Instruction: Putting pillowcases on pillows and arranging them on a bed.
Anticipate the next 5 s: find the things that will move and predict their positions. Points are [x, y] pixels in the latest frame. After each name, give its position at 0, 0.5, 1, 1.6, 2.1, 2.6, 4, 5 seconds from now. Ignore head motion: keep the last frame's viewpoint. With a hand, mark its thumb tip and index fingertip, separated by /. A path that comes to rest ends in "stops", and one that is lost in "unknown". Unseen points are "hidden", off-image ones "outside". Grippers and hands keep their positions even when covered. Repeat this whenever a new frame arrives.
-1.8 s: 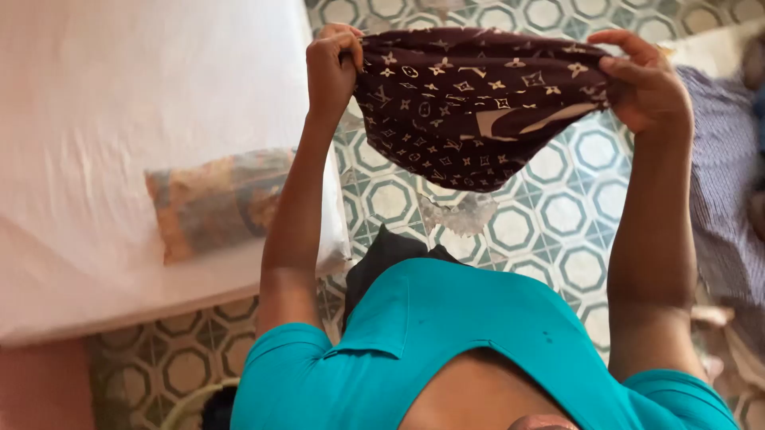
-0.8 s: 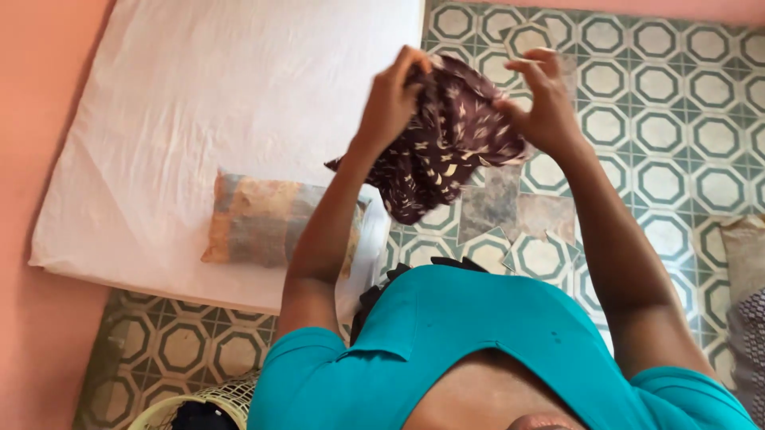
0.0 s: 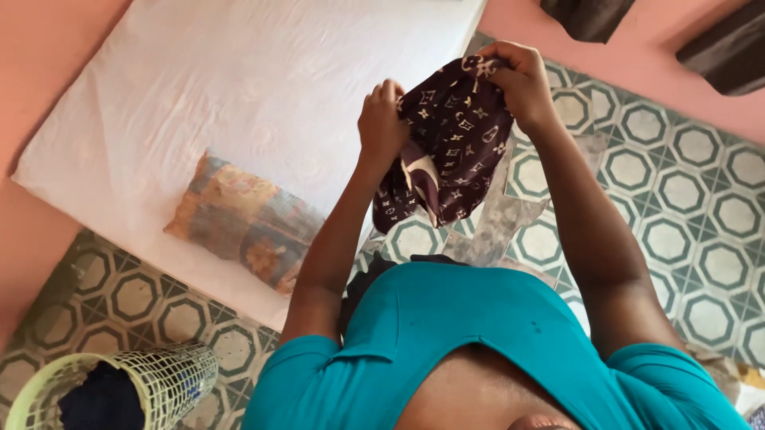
dark brown monogram pillowcase: [445, 141] [472, 84] [472, 33] [372, 24] [298, 16] [244, 6] [323, 120] [337, 115]
left hand: [401, 116]/[399, 97] [402, 114]/[385, 109] [376, 58]/[382, 52] [290, 40]/[280, 41] [200, 42]/[195, 36] [164, 49]/[156, 45] [357, 188]/[349, 191] [329, 88]/[308, 76]
right hand: [483, 70]/[476, 62] outside outside outside outside outside [405, 103]/[402, 105] [375, 24]/[370, 15]

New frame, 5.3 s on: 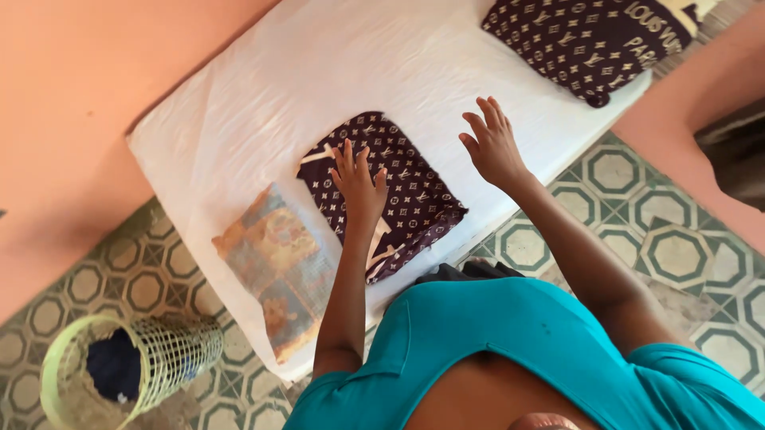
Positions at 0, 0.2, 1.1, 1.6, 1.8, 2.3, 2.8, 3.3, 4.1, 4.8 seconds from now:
pillow in dark brown Louis Vuitton case: [592, 33] [592, 33] [592, 33] [592, 33] [592, 33] [592, 33] [592, 33] [592, 33] [575, 30] [584, 20]
left hand: [383, 172]/[367, 150] [413, 156]/[398, 134] [623, 88]/[621, 47] outside outside outside outside [586, 13]/[561, 9] [541, 87]/[545, 99] [550, 57]/[556, 64]
right hand: [461, 137]/[465, 117] [503, 127]/[511, 105] [726, 65]/[758, 26] outside outside outside outside outside outside outside

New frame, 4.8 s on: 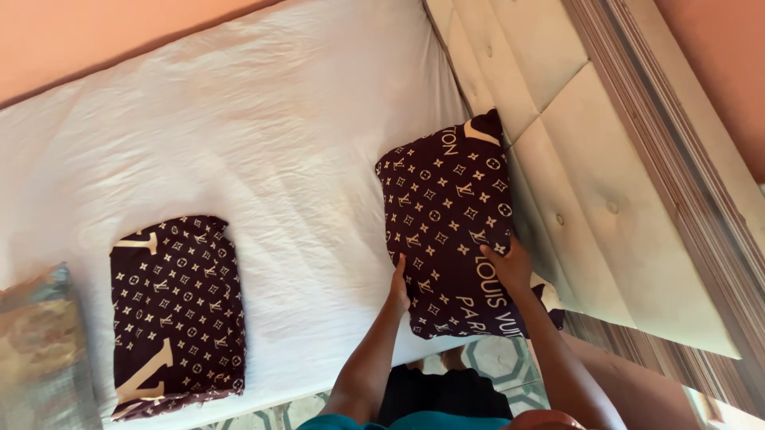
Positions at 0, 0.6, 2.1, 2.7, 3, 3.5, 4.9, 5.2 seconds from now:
pillow in dark brown Louis Vuitton case: [454, 229] [424, 197] [403, 61] [403, 66] [402, 70] [409, 68] [399, 64] [400, 67]
left hand: [401, 254]/[419, 255] [366, 239]/[379, 231] [366, 84]/[367, 88] [362, 132]/[356, 142] [373, 147]/[397, 145] [376, 125]/[386, 130] [378, 98]/[341, 97] [413, 88]/[391, 63]
right hand: [481, 247]/[497, 230] [459, 218]/[466, 199] [417, 33]/[424, 28] [447, 109]/[462, 101] [457, 99]/[474, 102] [463, 110]/[473, 117] [448, 103]/[462, 97] [417, 77]/[430, 52]

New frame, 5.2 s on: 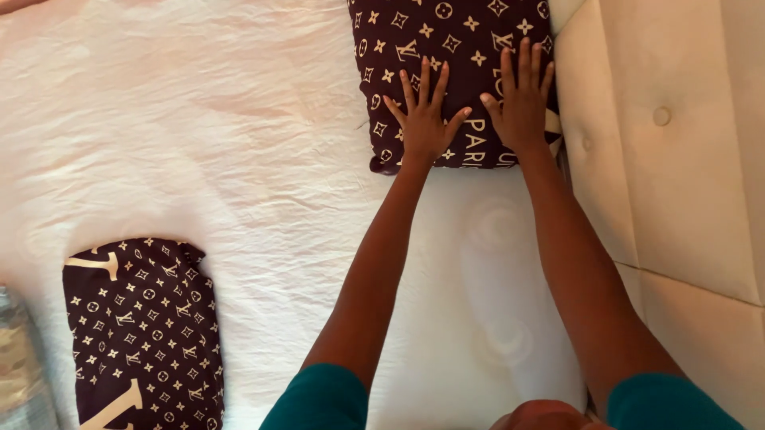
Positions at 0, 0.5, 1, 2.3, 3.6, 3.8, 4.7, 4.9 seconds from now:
pillow in dark brown Louis Vuitton case: [454, 54] [454, 54] [454, 54] [454, 54] [456, 67] [454, 72] [448, 57] [448, 57]
left hand: [472, 109]/[443, 66] [468, 117]/[443, 79] [464, 118]/[439, 75] [468, 106]/[446, 67] [406, 123]/[395, 120] [405, 135]/[376, 137] [425, 156]/[398, 117] [431, 190]/[402, 144]
right hand: [482, 92]/[510, 51] [476, 98]/[500, 61] [475, 61]/[502, 18] unknown

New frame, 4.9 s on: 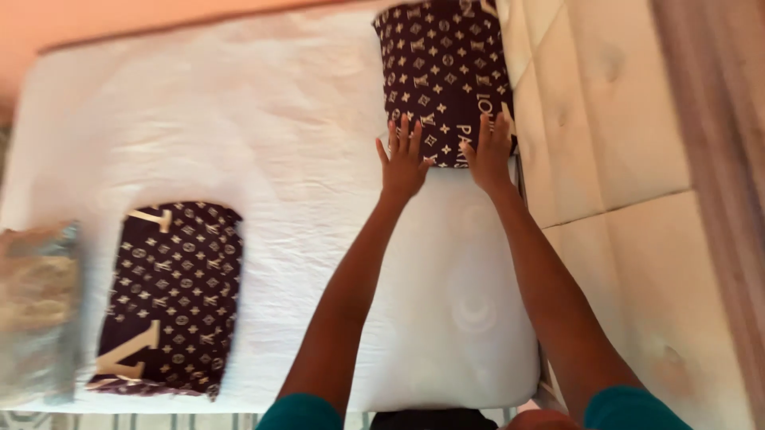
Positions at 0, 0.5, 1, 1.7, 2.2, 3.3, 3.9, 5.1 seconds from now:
left hand: [434, 159]/[417, 121] [465, 256]/[446, 209] [464, 339]/[437, 295] outside outside outside outside outside
right hand: [464, 142]/[490, 112] [522, 230]/[555, 194] [513, 279]/[542, 230] [334, 400]/[333, 350] outside outside outside outside

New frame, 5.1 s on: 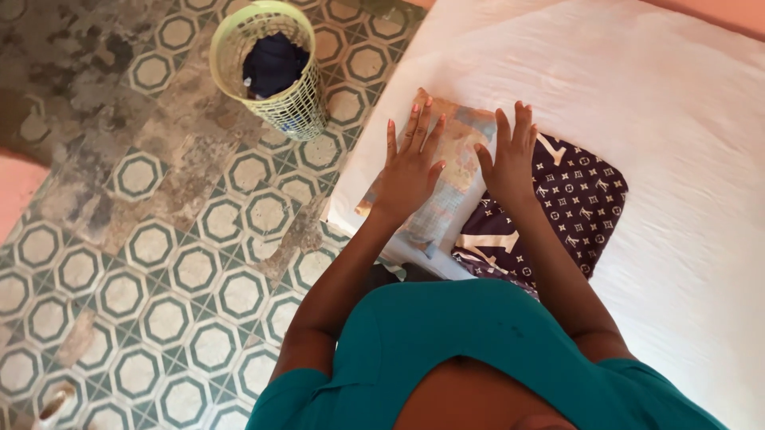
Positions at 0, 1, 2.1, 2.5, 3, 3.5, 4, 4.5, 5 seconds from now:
left hand: [443, 163]/[440, 116] [402, 129]/[407, 78] [413, 179]/[411, 153] [407, 185]/[407, 161] [406, 191]/[407, 166] [381, 187]/[375, 166] [379, 183]/[373, 162] [424, 134]/[420, 111] [431, 137]/[427, 114]
right hand: [476, 147]/[499, 111] [434, 152]/[465, 127] [411, 180]/[433, 165] [404, 183]/[427, 168] [405, 182]/[427, 170] [400, 204]/[425, 197] [404, 194]/[428, 186] [431, 136]/[451, 124] [435, 140]/[458, 129]

